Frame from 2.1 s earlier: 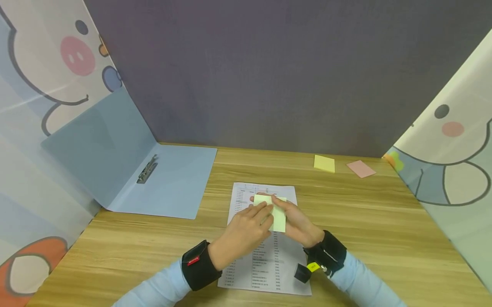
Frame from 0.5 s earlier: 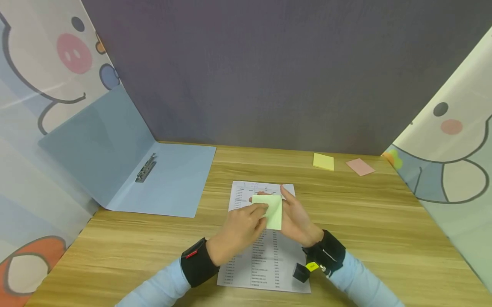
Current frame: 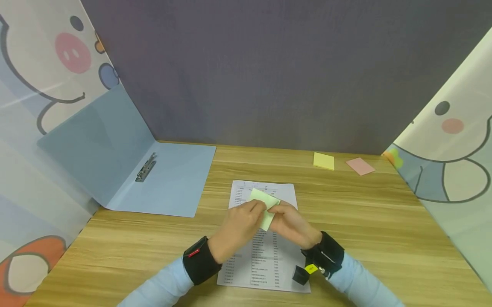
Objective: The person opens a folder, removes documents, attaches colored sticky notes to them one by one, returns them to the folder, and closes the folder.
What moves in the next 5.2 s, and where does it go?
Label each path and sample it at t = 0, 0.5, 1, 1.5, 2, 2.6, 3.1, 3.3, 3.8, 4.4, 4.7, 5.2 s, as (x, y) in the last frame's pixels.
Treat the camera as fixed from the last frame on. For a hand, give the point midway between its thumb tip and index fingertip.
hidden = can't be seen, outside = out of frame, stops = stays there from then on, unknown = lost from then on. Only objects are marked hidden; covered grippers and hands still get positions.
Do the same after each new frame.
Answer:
light green sticky note pad: (265, 209) (264, 212) (265, 219) (263, 215) (263, 215) (260, 209) (262, 216) (264, 218) (266, 218) stops
single light green sticky note: hidden hidden hidden hidden (258, 201) (249, 202) (255, 206) (257, 206) (258, 203) (251, 204) (249, 207) (246, 206)
left hand: (262, 213) (262, 221) (261, 226) (265, 216) (259, 208) (251, 203) (258, 210) (259, 214) (254, 212) (248, 207) (246, 206) (243, 204)

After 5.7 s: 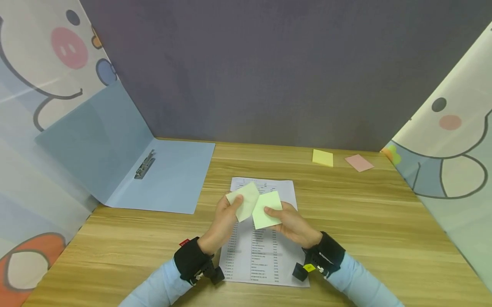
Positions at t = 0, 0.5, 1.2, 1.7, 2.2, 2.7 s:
light green sticky note pad: (268, 211) (272, 209) (272, 211) (276, 210) (280, 208) (318, 198)
single light green sticky note: (244, 201) (244, 200) (243, 200) (242, 197) (237, 195) (242, 203)
left hand: (241, 197) (239, 201) (236, 197) (233, 193) (228, 193) (234, 202)
right hand: (264, 209) (269, 207) (271, 214) (275, 212) (281, 209) (323, 198)

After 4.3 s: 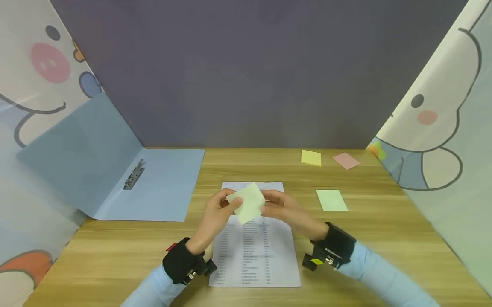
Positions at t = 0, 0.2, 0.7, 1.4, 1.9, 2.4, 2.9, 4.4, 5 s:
single light green sticky note: (248, 203) (244, 204) (245, 231) (243, 217) (240, 211) stops
left hand: (239, 203) (236, 205) (236, 222) (230, 210) (228, 205) (227, 207) (225, 209) (233, 206) (226, 205)
right hand: (260, 205) (257, 209) (258, 225) (251, 206) (248, 201) stops

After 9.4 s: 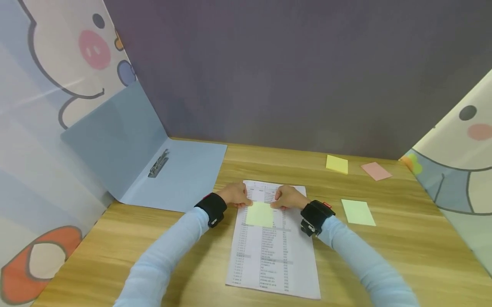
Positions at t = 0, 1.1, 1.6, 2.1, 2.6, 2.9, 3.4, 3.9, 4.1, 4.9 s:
yellow sticky note pad: (337, 165) (337, 165) (332, 159) (331, 168) (320, 171) (295, 183) (279, 199) (276, 203) (270, 207) hidden
left hand: (247, 205) (253, 231) (255, 235) (261, 235) (266, 230) (275, 205) (275, 202) (265, 203) (260, 199) unknown
right hand: (275, 207) (337, 169) (334, 169) (333, 173) (325, 173) (302, 186) (278, 203) (279, 200) (283, 193) unknown

